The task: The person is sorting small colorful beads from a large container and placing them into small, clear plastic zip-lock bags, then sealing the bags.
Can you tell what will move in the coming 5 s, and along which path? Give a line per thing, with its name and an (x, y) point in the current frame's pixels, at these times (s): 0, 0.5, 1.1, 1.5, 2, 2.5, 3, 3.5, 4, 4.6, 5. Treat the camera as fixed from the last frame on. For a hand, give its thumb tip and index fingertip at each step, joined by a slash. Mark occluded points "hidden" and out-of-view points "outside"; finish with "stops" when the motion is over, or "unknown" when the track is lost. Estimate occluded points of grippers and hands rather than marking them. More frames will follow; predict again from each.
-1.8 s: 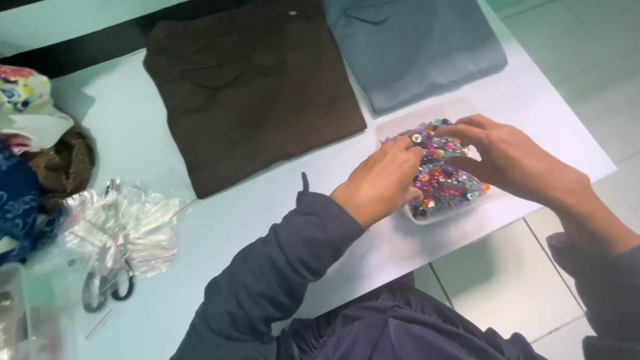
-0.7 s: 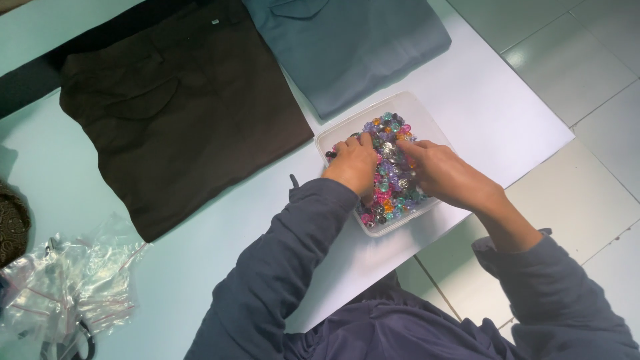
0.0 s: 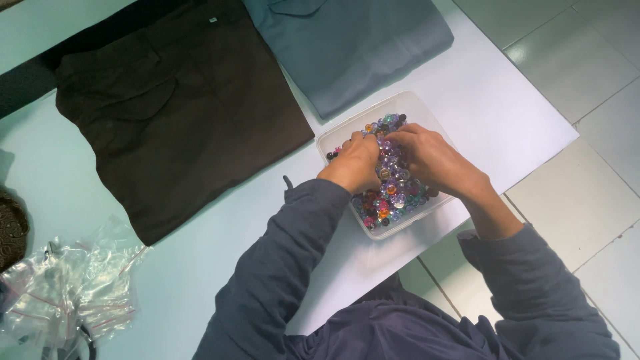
translucent purple bead: hidden hidden hidden hidden hidden (351, 203) (281, 230) stops
left hand: (373, 189)/(368, 153) (374, 212)/(374, 177) (399, 183)/(404, 137) (388, 159)/(399, 150) (393, 190)/(394, 182) (328, 215)/(335, 205) (263, 245)/(269, 235) (313, 202)/(318, 193) (357, 186)/(355, 181) (349, 179)/(356, 175) (272, 219)/(291, 212)
right hand: (414, 162)/(384, 143) (417, 202)/(403, 155) (404, 171)/(399, 139) (431, 162)/(419, 155) (412, 186)/(410, 182) (348, 208)/(346, 197) (287, 230)/(281, 227) (348, 200)/(339, 194) (377, 179)/(376, 174) (368, 177)/(372, 171) (306, 218)/(301, 208)

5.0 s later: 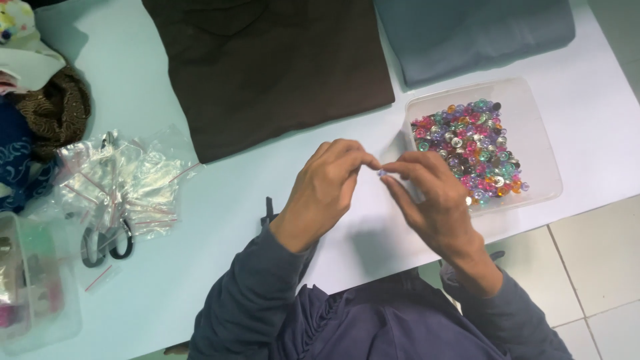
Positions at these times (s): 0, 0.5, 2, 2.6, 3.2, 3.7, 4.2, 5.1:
translucent purple bead: (382, 173) (336, 187) hidden hidden (344, 190) stops
translucent purple bead: hidden hidden hidden (359, 178) (340, 176) (340, 169) stops
left hand: (353, 166)/(375, 165) (332, 195)/(333, 179) (428, 133)/(429, 136) (348, 182)/(351, 168) (333, 197)/(334, 173) (434, 175)/(436, 165) (440, 170)/(439, 169) (340, 202)/(338, 161)
right hand: (384, 177)/(384, 165) (351, 187)/(346, 178) (446, 137)/(446, 130) (366, 182)/(364, 172) (349, 188)/(345, 178) (470, 168)/(466, 157) (459, 167)/(458, 160) (354, 185)/(351, 177)

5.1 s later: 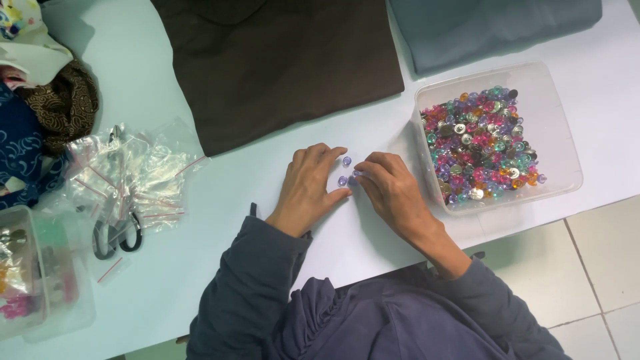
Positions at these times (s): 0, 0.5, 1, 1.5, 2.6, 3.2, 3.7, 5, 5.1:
left hand: (346, 193)/(344, 152) (352, 193)/(349, 166) (450, 176)/(455, 169) (450, 184)/(457, 193) (344, 186)/(348, 178) (437, 173)/(438, 179) (435, 179)/(429, 181) (347, 190)/(347, 165) (351, 185)/(353, 162)
right hand: (361, 176)/(358, 167) (371, 176)/(361, 169) (480, 180)/(482, 172) (474, 184)/(481, 188) (363, 173)/(362, 167) (455, 168)/(449, 164) (451, 175)/(449, 167) (368, 174)/(359, 165) (375, 182)/(360, 174)

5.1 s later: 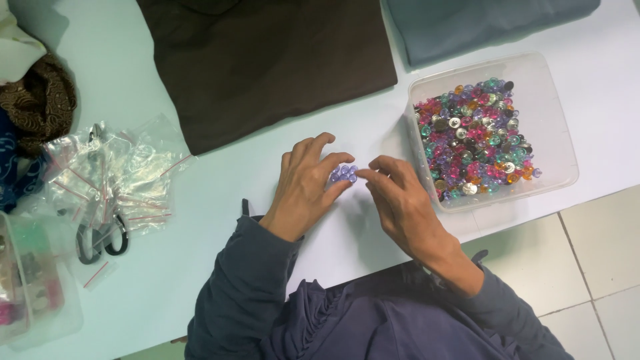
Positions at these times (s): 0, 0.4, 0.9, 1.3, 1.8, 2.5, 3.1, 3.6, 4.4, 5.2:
left hand: (348, 185)/(349, 161) (440, 161)/(440, 159) (433, 162)/(435, 160) (435, 160)/(436, 156) (437, 157)/(444, 153) (343, 198)/(339, 188) (327, 176)/(324, 168) (323, 179)/(337, 170) (445, 172)/(446, 188) (439, 170)/(441, 165)
right hand: (372, 182)/(356, 174) (464, 153)/(460, 142) (455, 159)/(455, 154) (452, 160)/(457, 156) (455, 157)/(455, 147) (366, 189)/(363, 177) (362, 181)/(361, 166) (370, 197)/(364, 179) (468, 179)/(468, 167) (461, 181)/(465, 178)

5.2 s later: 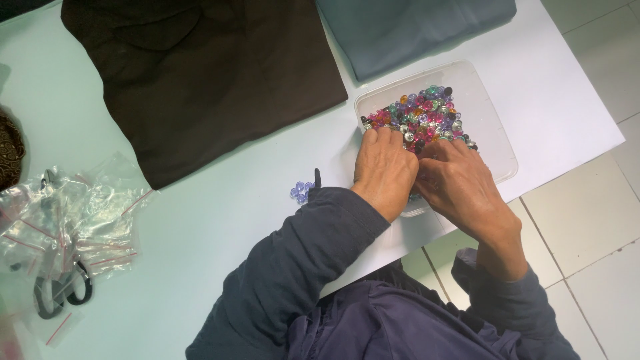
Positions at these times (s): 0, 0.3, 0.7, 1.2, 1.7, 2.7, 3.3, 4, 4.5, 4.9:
translucent purple bead: hidden hidden (362, 183) (316, 186) (318, 185) (323, 182) (323, 182) hidden hidden hidden
translucent purple bead: hidden hidden hidden hidden hidden hidden hidden (351, 210) (325, 195) hidden
left hand: (392, 175)/(392, 170) (394, 173)/(394, 173) (350, 187)/(347, 182) (301, 201)/(300, 180) (318, 189)/(320, 180) (402, 188)/(396, 189) (405, 177)/(406, 189) (331, 203)/(345, 196) (308, 218)/(317, 207) (278, 223)/(284, 214)
right hand: (414, 182)/(418, 179) (414, 179)/(418, 172) (365, 187)/(363, 177) (323, 185)/(319, 179) (336, 218)/(323, 203) (430, 187)/(423, 181) (428, 171)/(427, 167) (357, 217)/(347, 201) (337, 193)/(320, 189) (301, 194)/(286, 194)

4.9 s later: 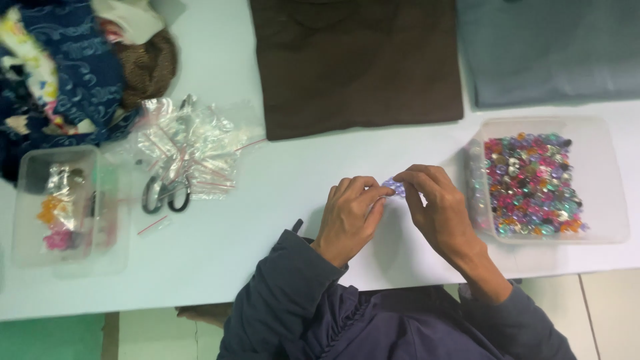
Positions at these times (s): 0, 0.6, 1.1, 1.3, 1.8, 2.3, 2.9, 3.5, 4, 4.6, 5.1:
small clear zip-lock bag: hidden (223, 146) (235, 159) (272, 180) (390, 194) (401, 187) (394, 178) (385, 175) (390, 189) (380, 181) (380, 190)
left hand: (379, 200)/(388, 194) (198, 202)/(203, 192) (235, 190)/(208, 165) (274, 182)/(269, 172) (382, 198)/(374, 204) (396, 190)/(384, 201) (407, 189)/(406, 151) (401, 194)/(381, 155) (402, 213)/(393, 172) (398, 204)/(382, 156) (390, 206)/(372, 175)
right hand: (408, 182)/(397, 177) (242, 158)/(231, 146) (253, 164)/(251, 163) (278, 183)/(273, 179) (408, 210)/(407, 198) (404, 202)/(407, 199) (397, 185)/(404, 190) (425, 175)/(414, 164) (415, 186)/(417, 181) (420, 180)/(418, 170) (410, 188)/(416, 180)

